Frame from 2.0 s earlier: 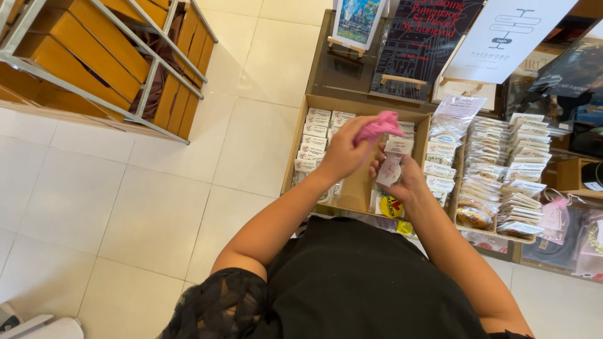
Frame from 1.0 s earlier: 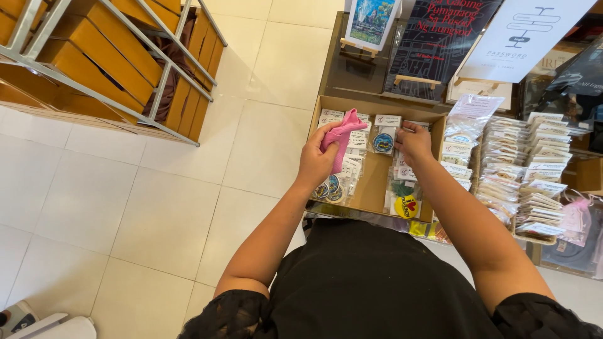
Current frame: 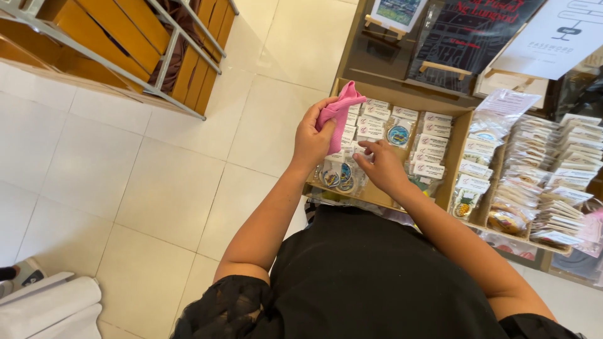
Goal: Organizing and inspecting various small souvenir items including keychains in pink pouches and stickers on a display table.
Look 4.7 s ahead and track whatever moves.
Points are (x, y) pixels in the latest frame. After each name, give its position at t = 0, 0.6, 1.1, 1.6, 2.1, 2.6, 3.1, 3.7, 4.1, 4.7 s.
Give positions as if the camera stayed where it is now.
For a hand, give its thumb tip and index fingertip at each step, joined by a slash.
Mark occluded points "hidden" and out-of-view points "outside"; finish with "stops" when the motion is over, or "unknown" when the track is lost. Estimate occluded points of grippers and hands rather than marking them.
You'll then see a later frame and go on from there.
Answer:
pink cloth: (339, 113) (319, 119) (332, 116) (403, 124) (423, 137) (415, 149) (398, 140) (364, 121) (361, 123) (363, 127)
bagged round blue souvenir: (346, 169) (320, 170) (337, 164) (394, 154) (414, 129) (425, 128) (418, 134) (395, 129) (395, 135) (394, 125)
left hand: (334, 119)/(336, 100) (313, 126)/(317, 107) (325, 122)/(332, 103) (383, 142)/(403, 127) (398, 148)/(421, 132) (391, 161)/(412, 151) (394, 140)/(398, 116) (358, 119)/(361, 101) (356, 121)/(359, 105) (357, 126)/(360, 110)
right hand: (357, 156)/(358, 145) (335, 167)/(342, 150) (356, 163)/(361, 161) (403, 141)/(401, 138) (419, 134)/(411, 125) (431, 129)/(425, 124) (417, 131)/(418, 126) (406, 124)/(413, 108) (406, 136)/(416, 114) (395, 144)/(402, 125)

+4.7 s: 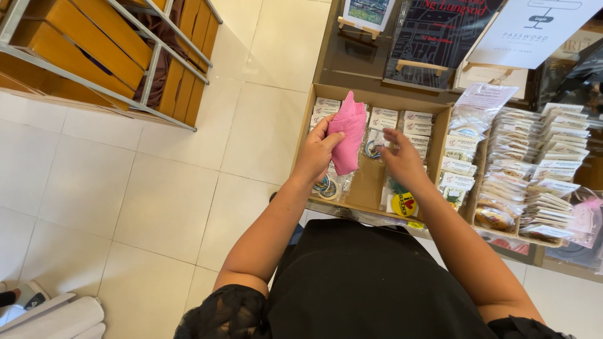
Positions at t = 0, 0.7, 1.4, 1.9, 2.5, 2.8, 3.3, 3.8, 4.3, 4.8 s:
pink cloth: (348, 133) (343, 144) (316, 128) (296, 122) (299, 129) (309, 131) (347, 142) (362, 150) (372, 140) (387, 145)
bagged round blue souvenir: (322, 182) (322, 182) (322, 182) (322, 182) (322, 182) (330, 175) (349, 160) (379, 136) (376, 153) (379, 167)
left hand: (342, 132)/(344, 115) (337, 142)/(337, 125) (309, 126)/(314, 108) (289, 121)/(295, 102) (292, 125)/(301, 108) (304, 129)/(314, 112) (324, 153)/(345, 141) (343, 163)/(360, 156) (346, 154)/(367, 138) (366, 162)/(386, 137)
right hand: (382, 148)/(388, 129) (370, 167)/(372, 151) (359, 160)/(360, 149) (351, 158)/(354, 149) (325, 164)/(335, 154) (336, 167)/(344, 163) (365, 154)/(365, 140) (395, 138)/(391, 136) (400, 135)/(396, 135) (392, 133)/(372, 130)

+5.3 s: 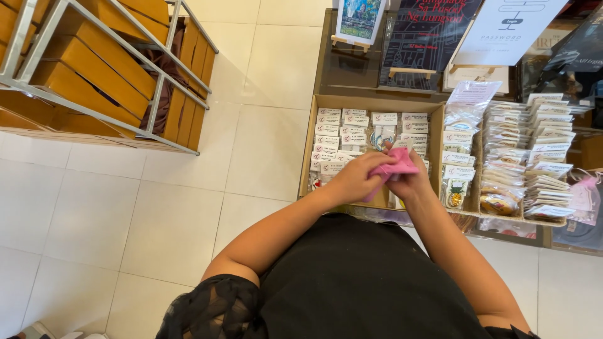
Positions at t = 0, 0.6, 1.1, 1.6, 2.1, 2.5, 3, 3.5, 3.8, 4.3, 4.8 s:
pink cloth: (394, 167) (354, 153) (345, 156) (350, 156) (342, 160) (331, 159) (315, 150) (318, 153) (318, 149) (343, 142) (384, 154)
bagged round blue souvenir: (385, 158) (380, 145) (381, 144) (382, 147) (381, 146) (383, 143) (389, 144) (389, 144) (389, 144) (389, 144) hidden
bagged round blue souvenir: (335, 188) (335, 188) (335, 188) (335, 188) (335, 188) (335, 188) (335, 188) (335, 188) (336, 188) (368, 162) (397, 150)
left hand: (379, 176)/(393, 159) (351, 151)/(356, 136) (344, 153)/(349, 139) (347, 154)/(352, 140) (340, 157)/(347, 143) (329, 156)/(336, 142) (313, 147)/(319, 132) (316, 150)/(324, 136) (316, 146)/(323, 132) (343, 146)/(347, 127) (369, 167)/(382, 149)
right hand: (408, 146)/(388, 144) (390, 135)/(391, 134) (396, 139)/(399, 127) (373, 163)/(377, 145) (375, 161)/(376, 144) (376, 158)/(380, 142) (355, 162)/(362, 155) (347, 173)/(360, 165) (351, 182)/(362, 181) (390, 158)/(387, 159) (405, 148)/(401, 149)

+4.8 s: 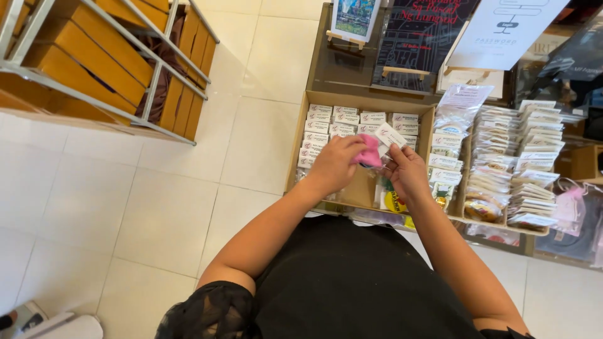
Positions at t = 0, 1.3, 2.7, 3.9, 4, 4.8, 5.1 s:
pink cloth: (368, 151) (330, 155) (299, 146) (334, 163) (329, 155) (333, 157) (345, 161)
bagged round blue souvenir: (382, 147) (369, 150) stops
bagged round blue souvenir: hidden hidden (324, 180) (344, 158) (351, 163) (385, 169) (392, 177)
left hand: (353, 163)/(366, 146) (328, 151)/(331, 139) (297, 143)/(300, 130) (317, 172)/(334, 161) (313, 165)/(330, 153) (335, 154)/(345, 141) (348, 155)/(354, 140)
right hand: (393, 146)/(389, 146) (378, 143)/(380, 128) (333, 185)/(343, 184) (363, 164)/(355, 158) (371, 167)/(365, 163) (391, 172)/(393, 163) (399, 178)/(403, 171)

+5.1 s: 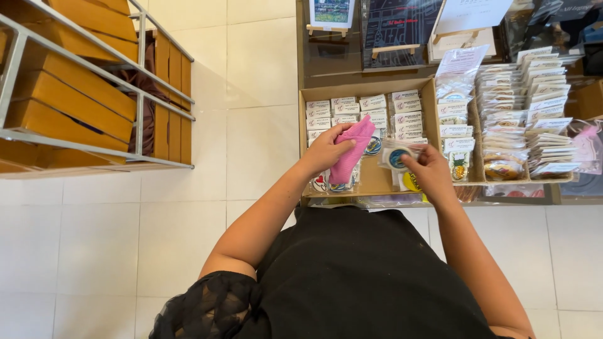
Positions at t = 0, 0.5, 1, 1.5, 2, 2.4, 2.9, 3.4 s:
pink cloth: (351, 149) (341, 150) (327, 153) (317, 149) (332, 137) (358, 150) (348, 153) (348, 152)
bagged round blue souvenir: (399, 156) (384, 149) (382, 148) (376, 149) hidden hidden hidden hidden
bagged round blue souvenir: (344, 178) (344, 178) (344, 178) (344, 178) (361, 160) (376, 144) (374, 155) (388, 134)
left hand: (354, 142)/(357, 127) (341, 142)/(340, 130) (328, 145)/(328, 133) (317, 142)/(319, 129) (323, 149)/(328, 128) (339, 158)/(355, 145) (351, 142)/(359, 134) (348, 143)/(354, 130)
right hand: (407, 156)/(409, 148) (387, 152)/(390, 134) (388, 147)/(387, 134) (341, 174)/(346, 155) (365, 153)/(366, 149) (380, 144)/(376, 141) (382, 146)/(378, 140) (399, 135)/(404, 125)

